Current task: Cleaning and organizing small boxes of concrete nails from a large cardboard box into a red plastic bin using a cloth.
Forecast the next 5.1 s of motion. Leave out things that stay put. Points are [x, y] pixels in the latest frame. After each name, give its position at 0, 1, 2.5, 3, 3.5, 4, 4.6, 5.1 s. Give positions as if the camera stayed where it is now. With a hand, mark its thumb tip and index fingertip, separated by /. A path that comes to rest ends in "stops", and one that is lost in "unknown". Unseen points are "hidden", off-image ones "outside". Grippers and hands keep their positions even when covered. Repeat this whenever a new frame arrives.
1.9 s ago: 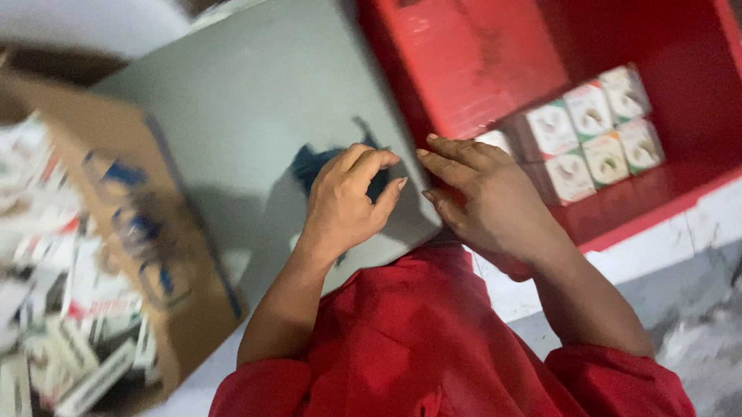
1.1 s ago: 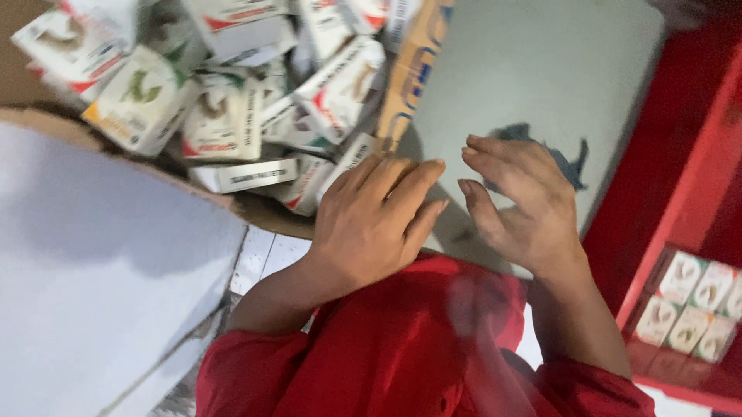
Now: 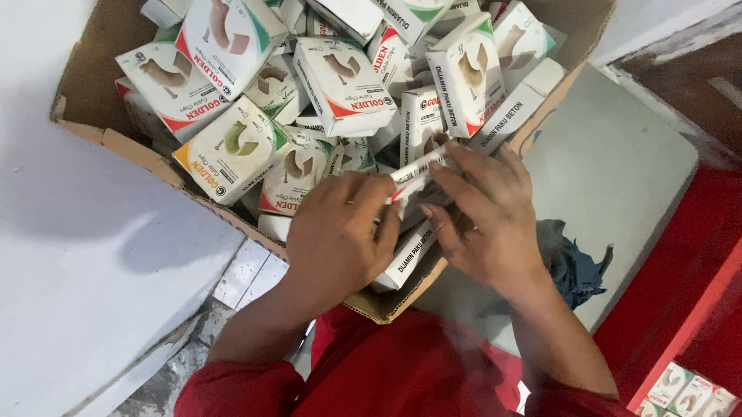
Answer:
small white Golden cable clip box with red corner: [417, 174] [407, 192] [529, 243] [533, 246] [530, 251] [534, 253] [530, 250] [536, 253]
dark blue cloth: [566, 266] [566, 266] [564, 267] [574, 270] [566, 273] [562, 282] [564, 279] [569, 286]
left hand: [394, 201]/[389, 193] [380, 242]/[344, 171] [516, 262]/[541, 222] [519, 264]/[549, 222] [513, 269]/[551, 228] [511, 266]/[548, 225] [508, 264]/[550, 222] [505, 266]/[548, 225]
right hand: [427, 204]/[435, 173] [419, 236]/[437, 181] [564, 279]/[594, 259] [553, 274]/[581, 253] [541, 266]/[572, 247] [538, 284]/[551, 262] [523, 267]/[553, 246] [526, 287]/[533, 268]

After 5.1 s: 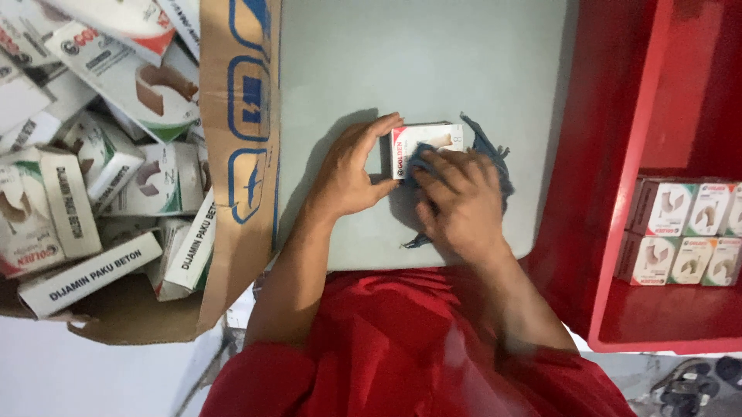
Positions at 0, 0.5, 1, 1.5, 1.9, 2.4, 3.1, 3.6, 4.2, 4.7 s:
dark blue cloth: [470, 171] [477, 168] [482, 180] [491, 175] [484, 173] [482, 191] [486, 188] [492, 184] [494, 189] [500, 186]
right hand: [415, 199]/[415, 172] [401, 172]/[425, 136] [391, 218]/[398, 182] [424, 188]/[434, 144] [393, 202]/[397, 151] [423, 211]/[412, 172] [447, 199]/[435, 177] [387, 206]/[423, 156] [388, 204]/[427, 159] [398, 197]/[433, 154]

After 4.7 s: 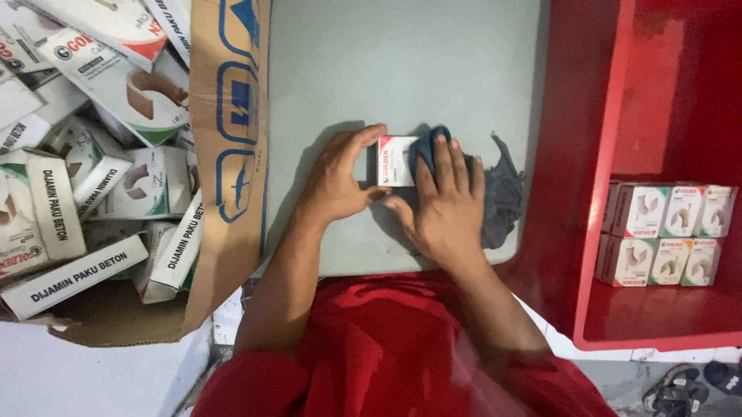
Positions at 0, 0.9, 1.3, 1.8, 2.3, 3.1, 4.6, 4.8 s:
small white Golden cable clip box with red corner: [410, 161] [411, 161] [409, 163] [408, 160] [408, 157] [411, 156] [401, 172] [397, 180]
left hand: [385, 194]/[383, 127] [389, 191]/[384, 129] [385, 191]/[384, 131] [383, 187]/[380, 133] [377, 190]/[377, 128] [386, 185]/[396, 151] [385, 168]/[384, 137] [389, 221]/[392, 146]
right hand: [385, 200]/[418, 158] [388, 194]/[417, 153] [388, 218]/[416, 174] [380, 209]/[409, 169] [362, 228]/[382, 175] [415, 198]/[417, 173] [411, 180]/[424, 152] [407, 190]/[419, 158]

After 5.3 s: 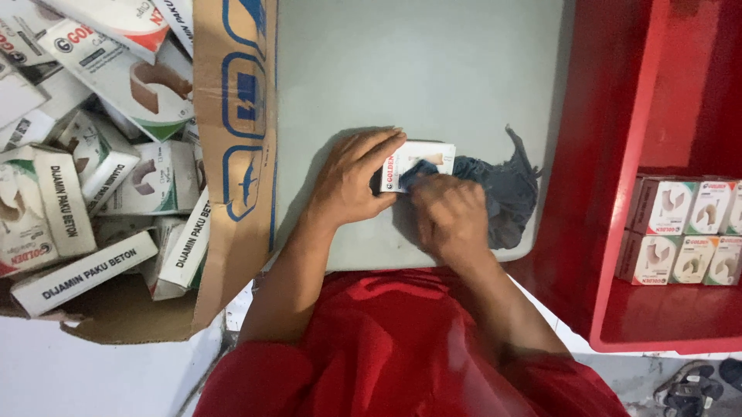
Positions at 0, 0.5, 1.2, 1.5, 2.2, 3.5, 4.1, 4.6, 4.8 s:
dark blue cloth: [487, 191] [479, 195] [479, 193] [487, 195] [486, 192] [499, 200] [487, 197] [503, 201] [493, 195]
left hand: [393, 191]/[407, 135] [388, 204]/[393, 133] [388, 194]/[391, 130] [391, 195]/[395, 130] [397, 200]/[397, 130] [395, 194]/[399, 132] [381, 191]/[396, 133] [393, 193]/[400, 134] [399, 217]/[388, 122]
right hand: [412, 203]/[411, 188] [375, 195]/[385, 162] [361, 211]/[388, 153] [384, 227]/[401, 176] [388, 195]/[398, 160] [395, 198]/[423, 147] [371, 240]/[379, 179] [400, 196]/[431, 146] [368, 204]/[393, 140]

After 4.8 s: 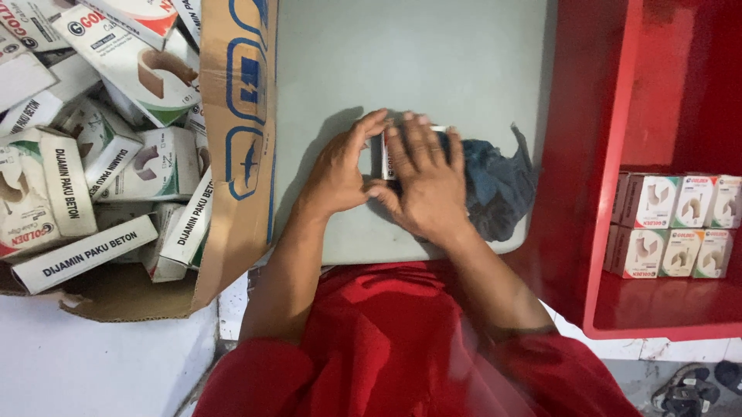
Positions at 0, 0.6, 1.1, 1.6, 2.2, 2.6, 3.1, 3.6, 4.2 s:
left hand: [395, 200]/[383, 111] [401, 175]/[395, 132] [397, 164]/[401, 141] [399, 166]/[397, 152] [387, 167]/[391, 145] [395, 159]/[386, 136] [396, 164]/[392, 143] stops
right hand: [364, 191]/[388, 129] [401, 193]/[421, 147] [402, 204]/[410, 146] [445, 193]/[449, 148] [396, 181]/[400, 142] [427, 173]/[437, 132] [440, 169]/[440, 134] [405, 179]/[423, 135] [413, 178]/[444, 129]

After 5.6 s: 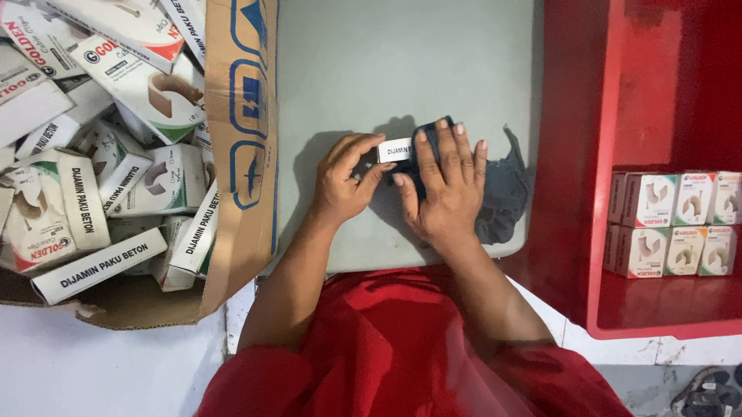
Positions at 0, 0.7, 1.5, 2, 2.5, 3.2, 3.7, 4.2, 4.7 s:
small white Golden cable clip box with red corner: [407, 149] [404, 153] [396, 155] [403, 146] [385, 150] [395, 155] [392, 160] [398, 158] [403, 154]
dark blue cloth: [485, 185] [487, 187] [480, 187] [474, 184] [478, 185] [485, 185] [481, 182] [478, 186] [467, 188]
left hand: [385, 160]/[384, 135] [389, 167]/[383, 148] [381, 168]/[379, 145] [380, 163]/[378, 148] [386, 164]/[376, 147] [396, 186]/[373, 118] [387, 187]/[378, 130] [381, 190]/[377, 124] [374, 186]/[376, 126]
right hand: [398, 177]/[417, 134] [417, 166]/[440, 132] [424, 167]/[421, 135] [379, 192]/[370, 156] [399, 169]/[411, 140] [417, 159]/[420, 129] [404, 192]/[406, 153] [392, 186]/[408, 154] [371, 214]/[368, 171]

